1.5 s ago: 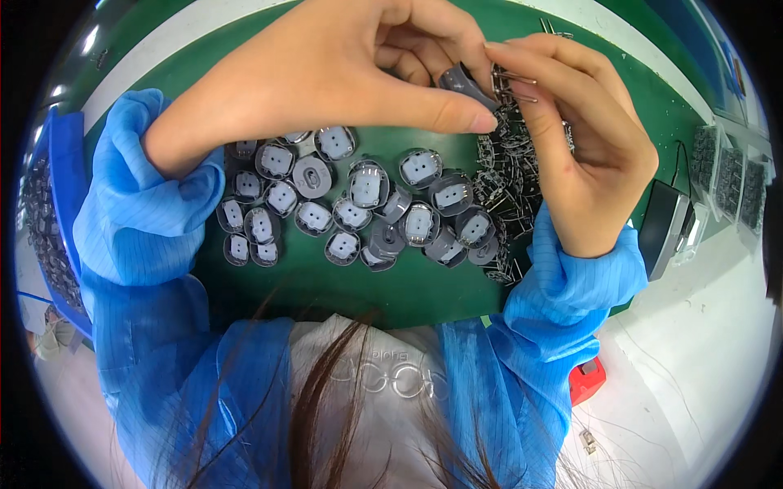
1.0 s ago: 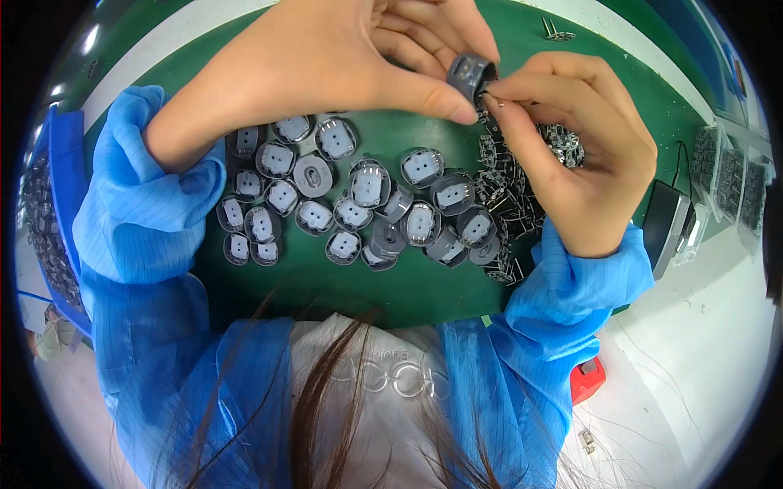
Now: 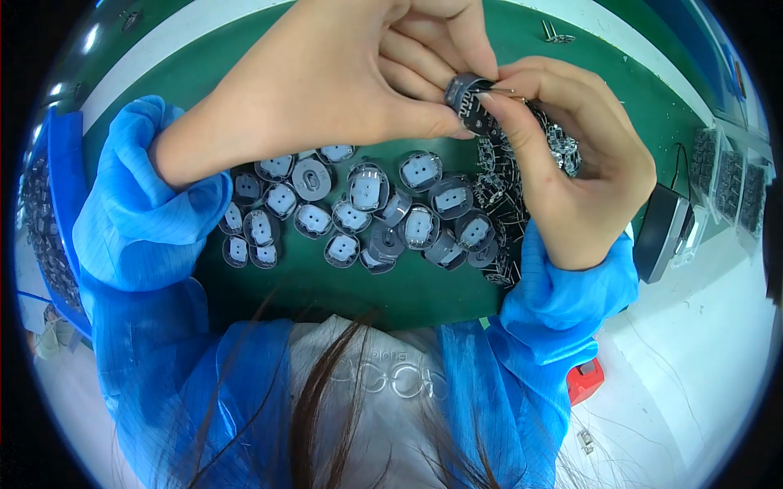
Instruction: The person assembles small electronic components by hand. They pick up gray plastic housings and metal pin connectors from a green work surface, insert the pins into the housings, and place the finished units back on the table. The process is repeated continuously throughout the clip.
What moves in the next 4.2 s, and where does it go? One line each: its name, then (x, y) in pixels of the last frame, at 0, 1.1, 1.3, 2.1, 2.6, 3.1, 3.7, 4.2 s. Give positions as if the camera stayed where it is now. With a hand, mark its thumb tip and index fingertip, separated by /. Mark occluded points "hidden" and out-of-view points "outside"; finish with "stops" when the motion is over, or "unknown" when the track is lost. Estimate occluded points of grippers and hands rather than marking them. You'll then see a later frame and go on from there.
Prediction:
gray plastic housing: hidden (289, 72) (289, 72) (442, 60) (466, 88) (462, 83) hidden hidden
metal pin connector: (558, 35) (552, 38) (552, 38) (472, 84) (480, 91) (466, 102) hidden hidden
gray plastic housing: hidden (329, 96) (329, 96) (329, 96) (329, 96) (329, 96) (329, 96) (398, 122)
left hand: (453, 130)/(468, 86) outside outside (418, 97)/(458, 55) (452, 127)/(481, 71) (438, 123)/(471, 83) outside (370, 140)/(409, 100)
right hand: (502, 98)/(510, 79) (528, 51)/(547, 14) (527, 67)/(543, 49) (489, 86)/(484, 52) (493, 85)/(505, 73) (465, 94)/(469, 34) (524, 107)/(541, 78) (527, 110)/(531, 86)

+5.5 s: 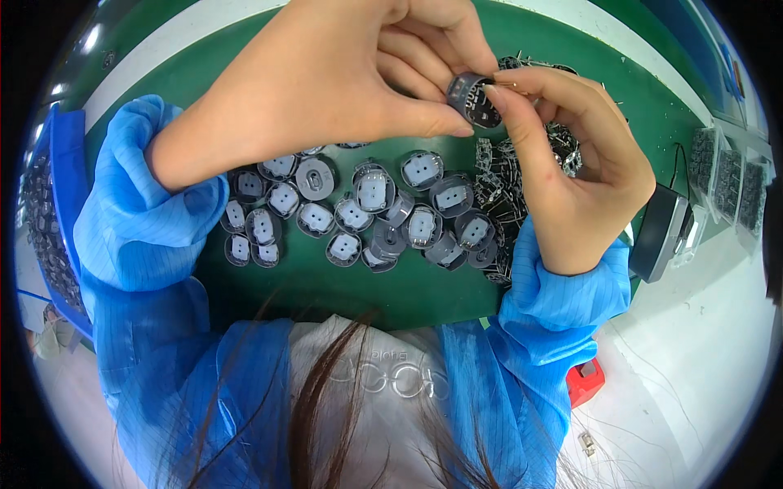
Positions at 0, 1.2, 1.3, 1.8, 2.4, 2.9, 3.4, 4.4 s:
gray plastic housing: (344, 147) (344, 147) (344, 147) (406, 75) (471, 57) (461, 73) (470, 86) (470, 96)
metal pin connector: hidden hidden (537, 83) (491, 83) (510, 82) (518, 84) (534, 90) (486, 100)
left hand: (451, 133)/(467, 84) outside outside (386, 92)/(420, 84) (449, 63)/(497, 58) (466, 77)/(493, 62) (443, 112)/(479, 80) (449, 140)/(483, 87)
right hand: (498, 95)/(507, 76) (533, 84)/(541, 63) (532, 89)/(541, 72) (501, 105)/(521, 91) (517, 108)/(534, 86) (535, 92)/(547, 70) (548, 89)/(529, 44) (501, 97)/(511, 69)

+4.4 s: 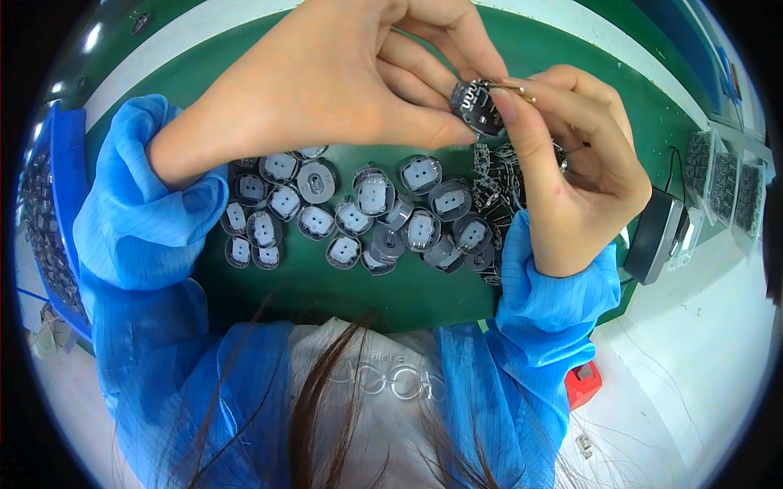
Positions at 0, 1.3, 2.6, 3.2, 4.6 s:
gray plastic housing: (472, 104) (455, 41) hidden hidden hidden
metal pin connector: (487, 108) (458, 48) hidden hidden hidden
gray plastic housing: (259, 96) (259, 96) (436, 80) (464, 98) (463, 96)
left hand: (451, 146)/(485, 95) (416, 34)/outside (433, 106)/(455, 64) (442, 127)/(470, 83) (434, 129)/(457, 87)
right hand: (501, 105)/(511, 78) (456, 104)/(469, 61) (490, 112)/(463, 75) (492, 108)/(498, 83) (474, 116)/(470, 51)

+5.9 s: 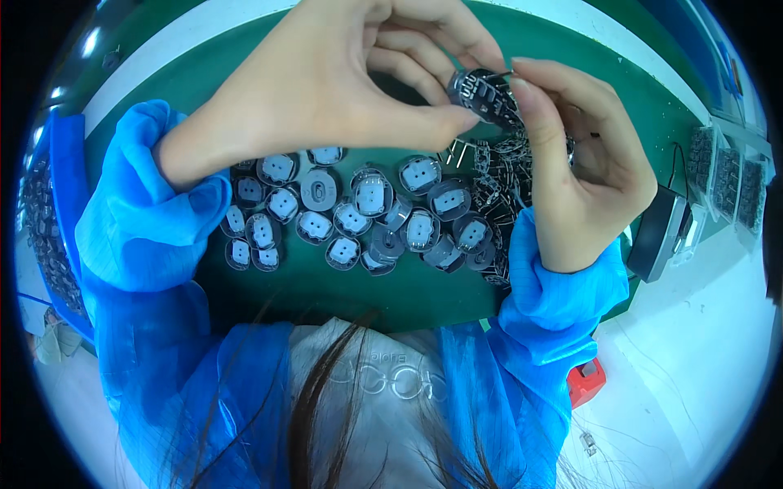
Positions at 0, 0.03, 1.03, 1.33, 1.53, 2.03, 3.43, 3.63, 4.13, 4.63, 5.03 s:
gray plastic housing: (472, 93) (468, 93) (436, 119) (490, 87) (492, 95) (493, 110) hidden hidden hidden hidden hidden
metal pin connector: (494, 99) (491, 99) (452, 125) (514, 99) (526, 107) (528, 124) hidden hidden hidden hidden hidden
gray plastic housing: (325, 153) (325, 153) (325, 153) (325, 153) (325, 153) (325, 153) (325, 153) (325, 153) (393, 102) (439, 106) (460, 129)
metal pin connector: (438, 140) (438, 140) (438, 140) (438, 140) (438, 140) (438, 140) (438, 140) (431, 139) (499, 126) (483, 139) (468, 151)
left hand: (444, 127)/(476, 72) (440, 127)/(474, 73) (400, 142)/(424, 98) (464, 140)/(506, 78) (462, 136)/(527, 73) (462, 169)/(533, 114) outside outside (366, 127)/(409, 93) (424, 167)/(471, 106) (412, 196)/(467, 135)
right hand: (505, 90)/(512, 62) (506, 92)/(512, 64) (479, 105)/(473, 90) (517, 92)/(531, 35) (489, 104)/(475, 53) (496, 130)/(457, 69) (466, 131)/(463, 102) (454, 138)/(449, 115) (489, 126)/(462, 87) (464, 192)/(465, 127) (433, 189)/(457, 133)

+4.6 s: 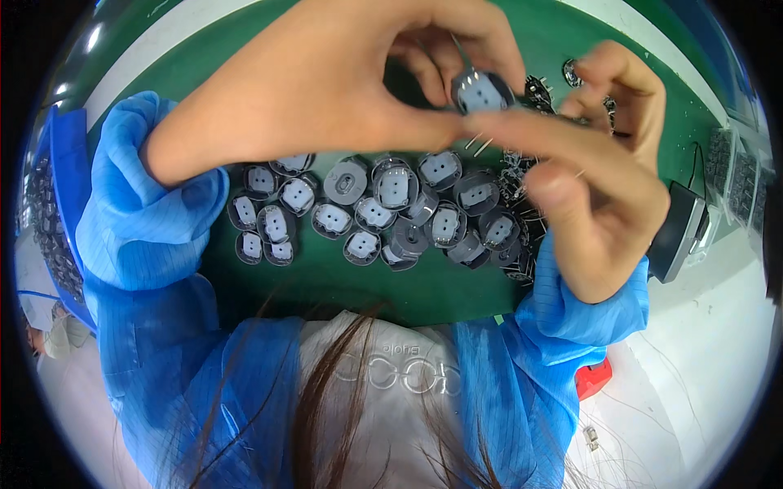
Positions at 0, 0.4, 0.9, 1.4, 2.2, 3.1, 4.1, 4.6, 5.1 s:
gray plastic housing: (481, 95) (506, 121) (487, 98) (486, 105) (491, 82) hidden hidden hidden hidden
metal pin connector: (529, 133) (516, 145) (501, 112) (503, 112) (501, 96) hidden hidden hidden hidden
gray plastic housing: (439, 169) (439, 169) (439, 169) (439, 169) (439, 169) (439, 169) (432, 107) (447, 84) (478, 115)
metal pin connector: hidden hidden hidden hidden hidden (551, 103) (604, 93) (507, 125) (498, 120)
left hand: (460, 158)/(510, 97) (449, 190)/(507, 127) (468, 141)/(501, 73) (473, 144)/(502, 91) (460, 134)/(494, 81) outside (432, 144)/(457, 99) (430, 114)/(465, 62) (464, 151)/(471, 96)
right hand: (507, 189)/(505, 118) (469, 183)/(498, 125) (526, 107)/(537, 83) (517, 107)/(530, 88) (497, 78)/(529, 16) (556, 113)/(539, 73) (605, 104)/(607, 77) (516, 115)/(524, 80) (510, 113)/(528, 89)

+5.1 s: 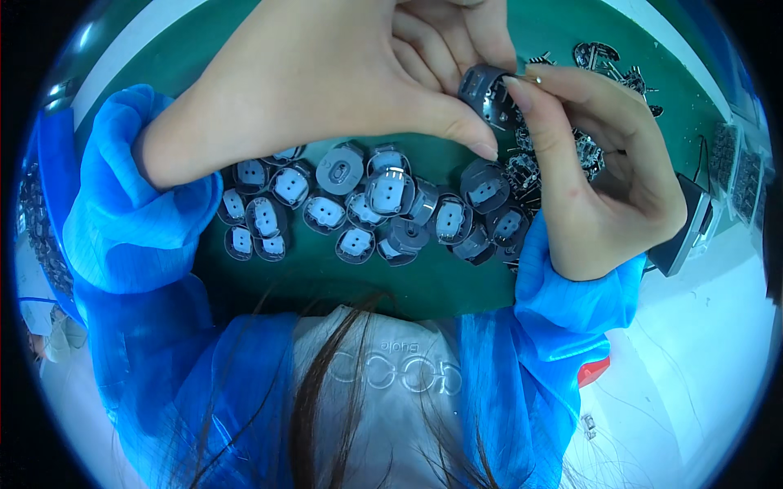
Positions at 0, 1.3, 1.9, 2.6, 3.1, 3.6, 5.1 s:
gray plastic housing: (387, 163) (387, 163) (429, 85) (504, 62) (492, 66) (495, 86) (492, 98)
metal pin connector: hidden (562, 52) (575, 59) (530, 103) (511, 98) (513, 92) (509, 104)
gray plastic housing: (389, 192) (389, 192) (382, 137) (383, 159) stops
gray plastic housing: (422, 202) (422, 202) (465, 130) (479, 136) stops
left hand: (466, 134)/(473, 74) (404, 132)/(463, 74) (471, 121)/(482, 58) (509, 136)/(558, 82) (484, 112)/(520, 56) (465, 120)/(507, 64) (468, 127)/(498, 77)
right hand: (517, 94)/(538, 67) (566, 68)/(577, 45) (587, 81)/(564, 47) (557, 100)/(579, 71) (547, 97)/(566, 73) (535, 88)/(555, 68) (527, 92)/(548, 72)

